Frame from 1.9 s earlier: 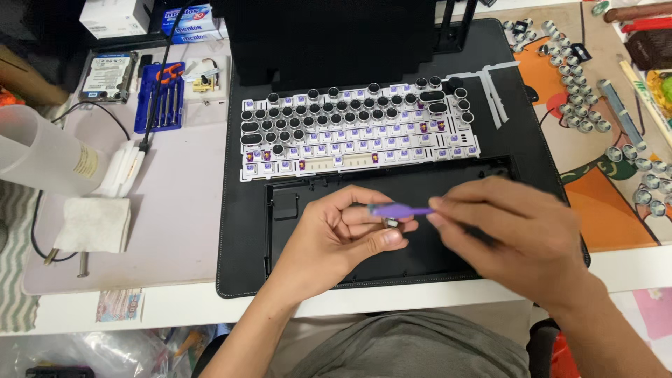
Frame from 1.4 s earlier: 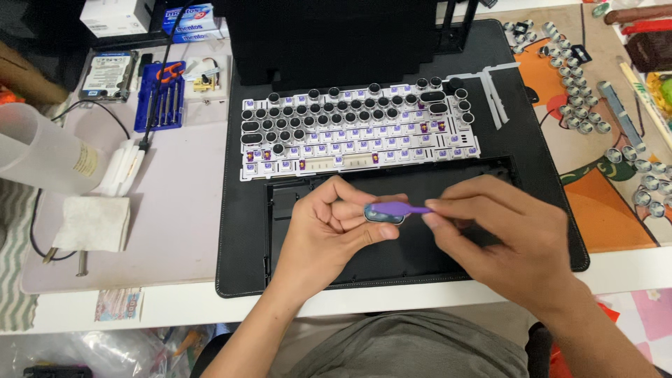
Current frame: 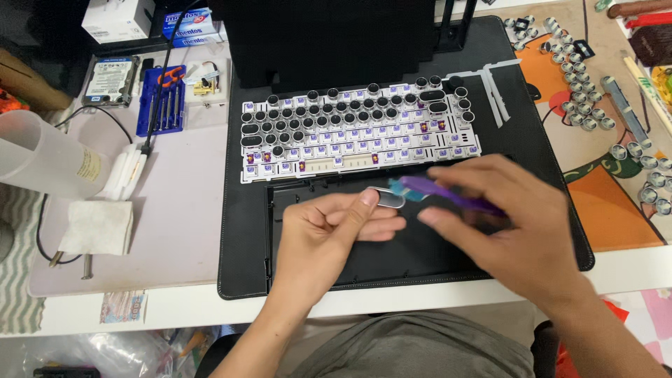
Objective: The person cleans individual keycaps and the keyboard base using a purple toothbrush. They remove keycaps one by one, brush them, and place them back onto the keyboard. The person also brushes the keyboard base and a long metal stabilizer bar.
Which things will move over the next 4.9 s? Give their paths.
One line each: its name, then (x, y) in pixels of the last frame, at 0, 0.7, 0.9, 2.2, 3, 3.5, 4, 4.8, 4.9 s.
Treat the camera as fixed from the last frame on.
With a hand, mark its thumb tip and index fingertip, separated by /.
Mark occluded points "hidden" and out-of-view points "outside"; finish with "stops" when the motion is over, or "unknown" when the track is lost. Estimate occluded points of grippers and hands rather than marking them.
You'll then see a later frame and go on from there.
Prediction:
purple toothbrush: (467, 202) (448, 226) (467, 206) (527, 162) (629, 138) (471, 199) (476, 180) (467, 198) (488, 182)
oblong black keycap with silver rim: (385, 197) (376, 206) (243, 148) (255, 148) stops
round black keycap with silver rim: hidden hidden hidden hidden hidden (419, 205) (393, 192) (398, 209) (391, 207)
left hand: (374, 196)/(390, 204) (377, 222)/(378, 208) (251, 162)/(249, 149) (245, 178)/(261, 144) (265, 183)/(270, 146) (416, 226)/(421, 215) (394, 206)/(395, 178) (407, 227)/(404, 204) (398, 222)/(394, 199)
right hand: (422, 213)/(433, 173) (419, 230)/(410, 197) (438, 211)/(433, 181) (502, 175)/(502, 154) (610, 150)/(612, 130) (427, 209)/(425, 192) (457, 177)/(457, 211) (423, 202)/(428, 201) (439, 186)/(454, 184)

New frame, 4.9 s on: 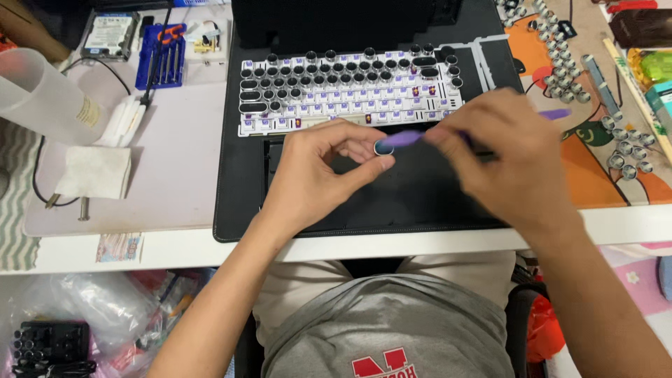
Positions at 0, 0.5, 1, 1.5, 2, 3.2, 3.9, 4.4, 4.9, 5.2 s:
purple toothbrush: (472, 127) (455, 139) (479, 120) (455, 131) (451, 135) (447, 131) (477, 108) (478, 108) (617, 79) outside
round black keycap with silver rim: (383, 148) (384, 151) (374, 144) (374, 150) (379, 144) (375, 136) (277, 112) (281, 118) (283, 116) (291, 110)
left hand: (389, 162)/(387, 141) (390, 171)/(388, 144) (383, 154)/(378, 140) (400, 166)/(387, 141) (397, 163)/(380, 146) (385, 149)/(365, 106) (281, 124)/(279, 80) (285, 125)/(284, 121) (277, 129)/(289, 123) (284, 124)/(285, 111)
right hand: (428, 132)/(441, 130) (407, 148)/(418, 146) (420, 129)/(441, 128) (413, 135)/(423, 135) (420, 134)/(424, 138) (427, 128)/(433, 129) (454, 102)/(464, 106) (454, 102)/(465, 107) (579, 82)/(592, 75) (653, 113)/(661, 125)

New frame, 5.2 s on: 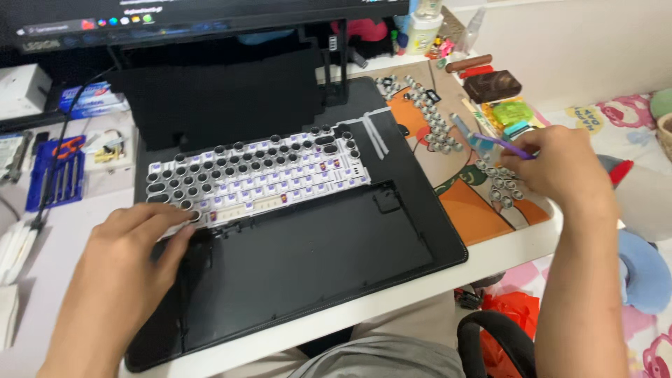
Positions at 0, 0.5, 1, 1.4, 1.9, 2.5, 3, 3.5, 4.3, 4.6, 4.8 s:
purple toothbrush: (512, 149) (460, 155) (356, 236) (363, 197) (346, 222) (359, 205) (348, 210) (336, 223) (347, 215) (343, 217) (351, 211)
round black keycap with silver rim: hidden (442, 166) (311, 253) (263, 235) (280, 240) (285, 237) (281, 235) (279, 239) (282, 237) (279, 235) (262, 224)
left hand: (190, 232)/(189, 218) (254, 250)/(258, 230) (311, 271)/(296, 246) (273, 250)/(267, 222) (289, 257)/(284, 228) (292, 256)/(284, 207) (275, 247)/(297, 226) (287, 242)/(298, 218) (290, 251)/(286, 217) (282, 246)/(281, 217) (269, 241)/(263, 214)
right hand: (502, 160)/(511, 167) (441, 163)/(475, 176) (327, 250)/(316, 254) (356, 194)/(344, 204) (311, 240)/(312, 231) (322, 216)/(322, 212) (320, 215)/(324, 212) (307, 228)/(309, 224) (316, 223)/(320, 218) (318, 220)/(324, 218) (329, 212)/(331, 210)

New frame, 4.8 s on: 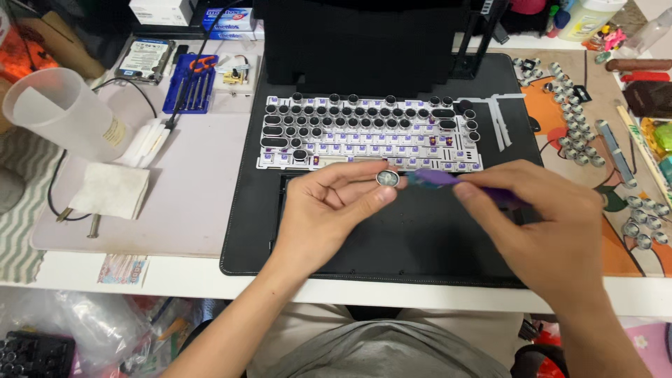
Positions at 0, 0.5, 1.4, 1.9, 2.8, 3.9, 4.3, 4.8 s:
purple toothbrush: (488, 192) (498, 184) (491, 186) (495, 186) (530, 191) (632, 201) (503, 221) (477, 204)
round black keycap with silver rim: (387, 178) (258, 140) (276, 155) (270, 153) (270, 156) (268, 154) stops
round black keycap with silver rim: hidden hidden hidden hidden hidden hidden (457, 215) (403, 212)
left hand: (391, 197)/(389, 168) (259, 150)/(258, 132) (274, 161)/(276, 156) (268, 162)/(268, 157) (266, 171)/(267, 167) (317, 184)/(320, 175) (443, 261)/(446, 203) (415, 230)/(411, 205)
right hand: (461, 186)/(463, 184) (470, 179)/(478, 181) (470, 185)/(476, 184) (472, 186)/(478, 183) (477, 191)/(485, 186) (598, 217)/(619, 229) (468, 227)/(458, 211) (449, 207)/(435, 178)

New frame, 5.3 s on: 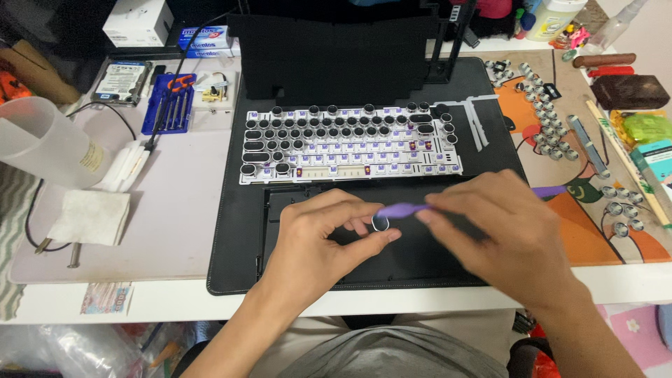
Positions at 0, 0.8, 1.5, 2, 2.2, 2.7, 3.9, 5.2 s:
purple toothbrush: (470, 202) (453, 206) (464, 198) (470, 194) (454, 199) (459, 197) (451, 244) (447, 160)
round black keycap with silver rim: (380, 222) (377, 219) (374, 220) (373, 211) (374, 210) (384, 212) (396, 231) (407, 163)
left hand: (395, 236)/(387, 212) (390, 234)/(386, 211) (388, 234)/(381, 211) (384, 227)/(383, 201) (381, 224)/(384, 196) (384, 224)/(392, 194) (392, 228)/(404, 247) (335, 192)/(347, 195)
right hand: (418, 215)/(430, 205) (400, 225)/(410, 214) (410, 213)/(421, 205) (416, 202)/(429, 199) (408, 210)/(421, 204) (411, 207)/(424, 201) (410, 242)/(403, 238) (424, 171)/(408, 161)

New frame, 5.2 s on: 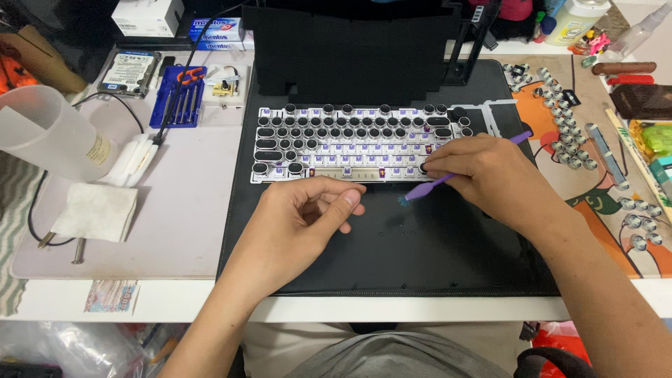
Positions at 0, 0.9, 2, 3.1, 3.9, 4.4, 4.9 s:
purple toothbrush: (466, 167) (466, 172) (652, 187) (505, 219) (491, 228) (509, 216) (481, 226)
round black keycap with silver rim: hidden hidden hidden (402, 218) (406, 233) (406, 233) (418, 226)
left hand: (356, 197)/(368, 201) (363, 201)/(372, 209) (367, 215)/(378, 196) (406, 234)/(404, 212) (411, 253)/(410, 229) (406, 251)/(412, 225) (418, 243)/(423, 217)
right hand: (442, 177)/(425, 166) (456, 173)/(428, 172) (617, 187)/(643, 203) (495, 231)/(471, 158) (438, 243)/(442, 233) (456, 224)/(458, 209) (453, 221)/(451, 218)

